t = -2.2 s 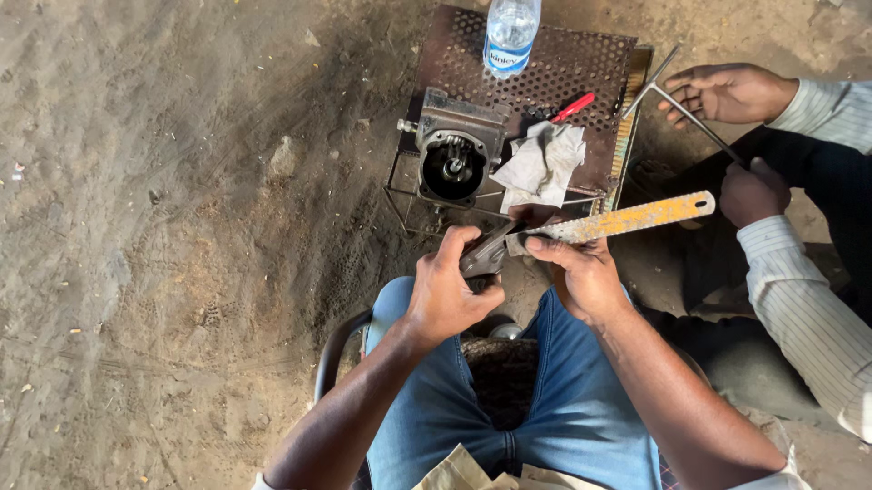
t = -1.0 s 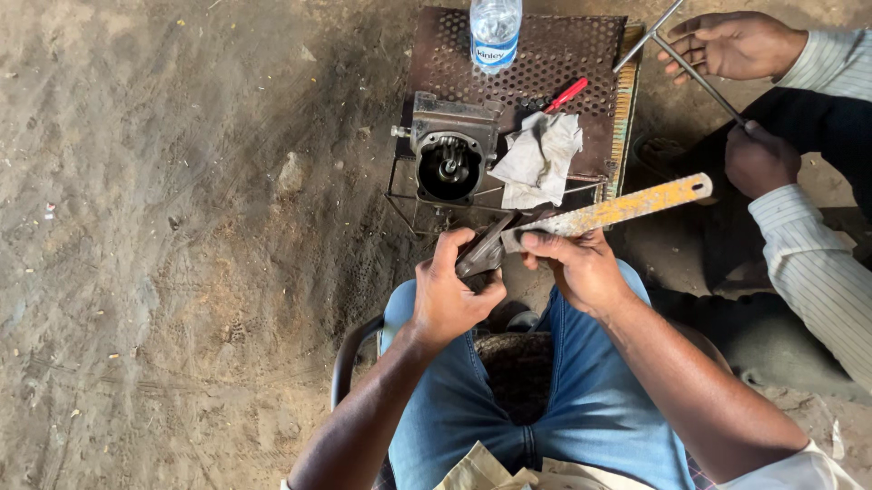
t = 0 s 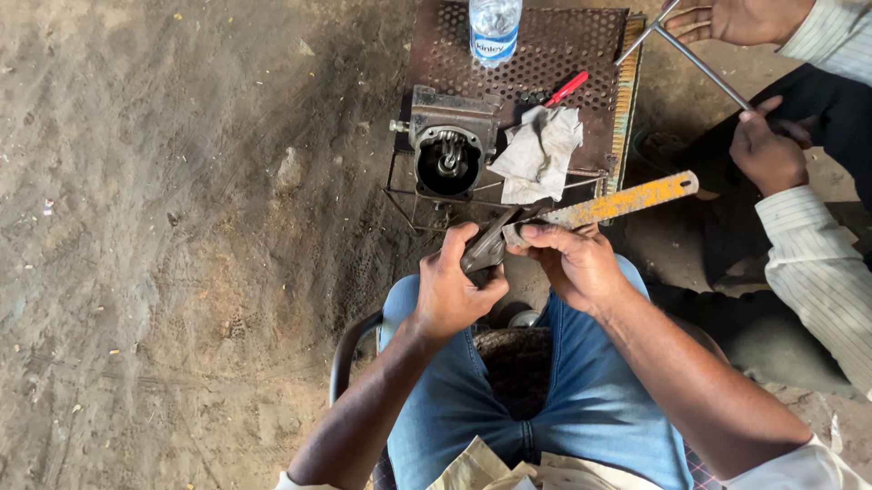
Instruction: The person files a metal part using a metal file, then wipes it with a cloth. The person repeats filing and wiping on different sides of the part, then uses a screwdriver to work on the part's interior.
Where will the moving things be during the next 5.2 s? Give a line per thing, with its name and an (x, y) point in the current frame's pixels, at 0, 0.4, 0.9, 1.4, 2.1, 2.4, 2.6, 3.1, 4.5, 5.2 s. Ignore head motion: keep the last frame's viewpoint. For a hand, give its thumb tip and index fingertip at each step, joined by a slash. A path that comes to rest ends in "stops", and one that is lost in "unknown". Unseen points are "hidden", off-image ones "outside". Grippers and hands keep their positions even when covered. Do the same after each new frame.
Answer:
dark metal cover plate: (489, 244) (491, 248) (502, 258) (505, 264) (507, 265) (509, 265) (511, 267) (507, 263) (512, 270) (512, 269)
yellow hacksaw blade: (602, 208) (631, 199) (620, 184) (615, 193) (618, 201) (620, 205) (613, 204) (616, 205) (605, 218) (619, 212)
left hand: (498, 267)/(475, 225) (500, 271)/(476, 229) (508, 284)/(489, 239) (518, 282)/(497, 250) (519, 282)/(498, 248) (520, 282)/(499, 246) stops
right hand: (533, 230)/(533, 213) (535, 233)/(536, 221) (534, 230)/(539, 211) (532, 235)/(536, 215) (534, 235)/(542, 213) (537, 235)/(544, 217) (535, 235)/(545, 214) (539, 233)/(546, 222) (523, 245)/(532, 231) (533, 239)/(542, 221)

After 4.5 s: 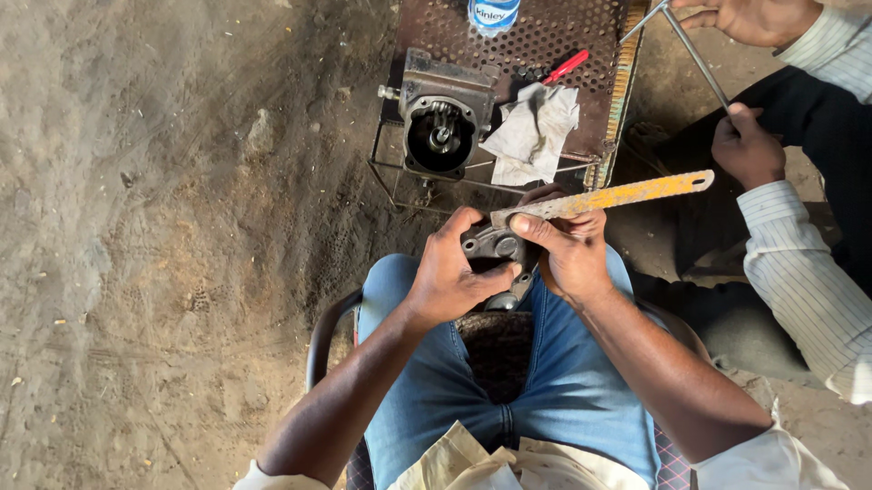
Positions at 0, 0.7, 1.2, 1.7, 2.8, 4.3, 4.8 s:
dark metal cover plate: (504, 249) (504, 248) (504, 250) (495, 235) (494, 232) (498, 242) (499, 238)
yellow hacksaw blade: (604, 199) (618, 193) (608, 198) (622, 177) (602, 168) (607, 189) (619, 192)
left hand: (514, 266)/(489, 230) (517, 266)/(493, 225) (518, 267)/(492, 227) (510, 256)/(481, 216) (509, 250)/(479, 211) (507, 260)/(488, 222) (511, 259)/(492, 225)
right hand: (517, 224)/(528, 210) (528, 218)/(539, 199) (522, 222)/(532, 205) (545, 207)/(545, 195) (534, 207)/(529, 195) (540, 203)/(547, 200) (543, 202)/(554, 202)

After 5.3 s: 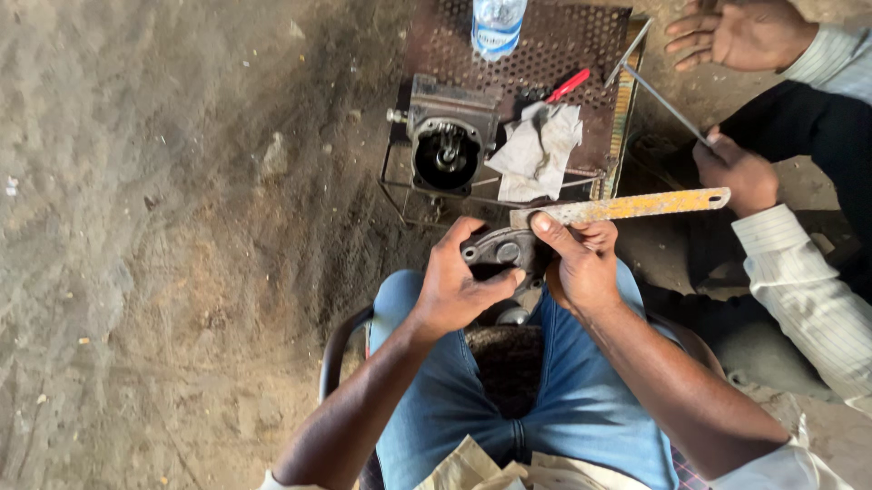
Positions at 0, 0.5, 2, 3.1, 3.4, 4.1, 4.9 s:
yellow hacksaw blade: (620, 208) (613, 207) (601, 190) stops
left hand: (520, 272)/(500, 238) (518, 273)/(497, 238) (515, 262)/(482, 226) stops
right hand: (538, 219)/(543, 216) (536, 229)/(539, 219) (535, 218)/(522, 208) stops

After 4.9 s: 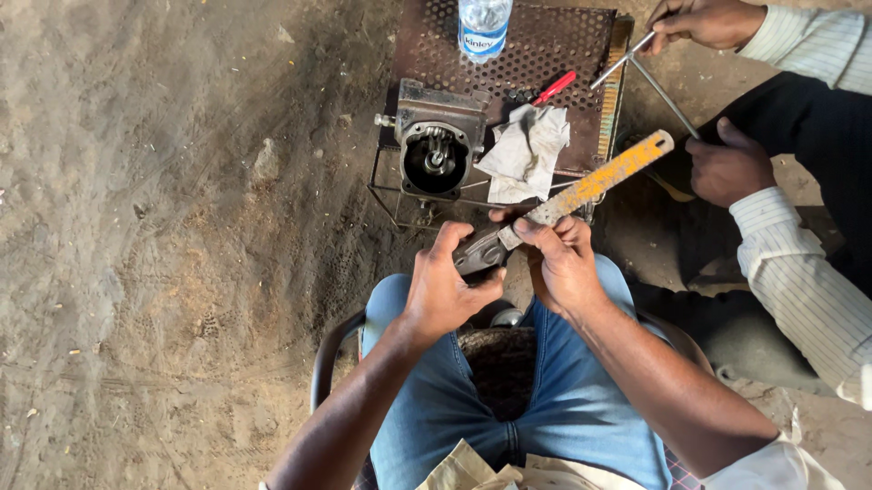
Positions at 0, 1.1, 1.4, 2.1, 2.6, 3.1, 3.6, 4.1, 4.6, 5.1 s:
yellow hacksaw blade: (587, 189) (603, 199) (609, 201) (608, 205) (604, 205) (603, 208) (602, 212) (592, 214) (597, 213) (601, 213)
right hand: (521, 227)/(512, 215) (523, 228)/(521, 218) (532, 218)/(529, 210) (531, 220)/(528, 216) stops

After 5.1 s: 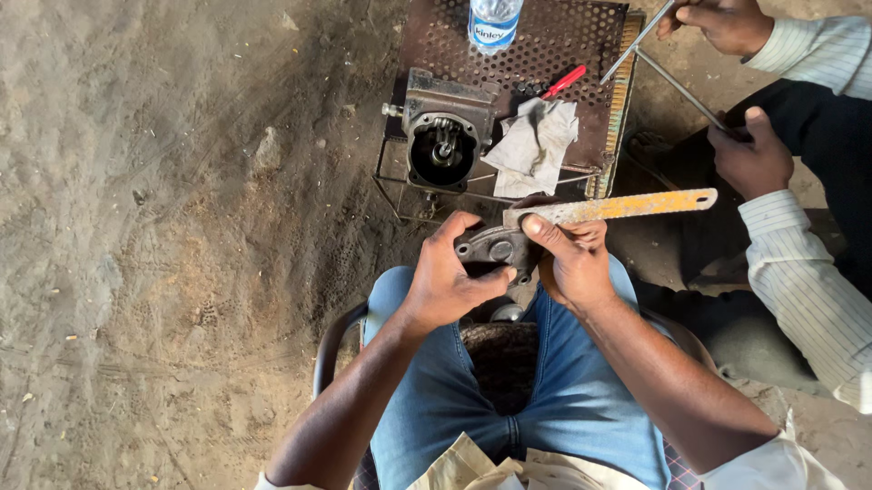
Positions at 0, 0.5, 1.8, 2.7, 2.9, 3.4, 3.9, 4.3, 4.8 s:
dark metal cover plate: (500, 252) (500, 251) (496, 247) (494, 248) (493, 247) (490, 247) (507, 227) (486, 218) (491, 249)
yellow hacksaw blade: (610, 208) (610, 205) (630, 201) (625, 201) (627, 199) (630, 198) (681, 193) (651, 175) (628, 182)
left hand: (510, 270)/(491, 232) (509, 270)/(489, 231) (508, 268)/(486, 231) (506, 267)/(485, 231) (505, 266)/(484, 228) (503, 266)/(479, 233) (526, 250)/(490, 209) (507, 237)/(474, 208) (505, 269)/(479, 232)
right hand: (532, 221)/(532, 214) (535, 216)/(531, 215) (547, 220)/(548, 208) (545, 212)/(551, 202) (547, 213)/(555, 202) (551, 216)/(553, 205) (612, 192)/(606, 193) (585, 195)/(584, 192) (543, 215)/(546, 198)

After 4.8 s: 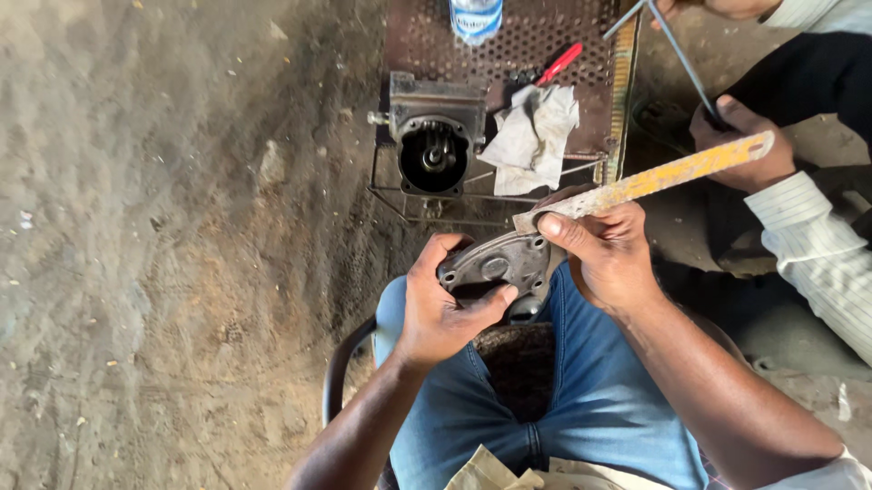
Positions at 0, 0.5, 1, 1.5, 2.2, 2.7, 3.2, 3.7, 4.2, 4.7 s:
yellow hacksaw blade: (644, 182) (638, 209) (628, 205) (620, 205) (648, 191) (643, 192) (642, 200) (643, 200) (633, 204) (646, 202)
left hand: (512, 290)/(480, 250) (516, 289)/(485, 250) (516, 288)/(482, 250) (516, 290)/(484, 251) (505, 280)/(473, 241) (499, 281)/(463, 241) (499, 283)/(463, 242) (497, 282)/(467, 243) stops
right hand: (549, 225)/(551, 206) (532, 235)/(534, 223) (517, 248)/(521, 226) (513, 253)/(515, 221) (541, 222)/(548, 200) (547, 220)/(554, 203) (539, 224)/(542, 210) (547, 222)/(549, 211) (545, 220)/(549, 213) (546, 228)/(551, 213)

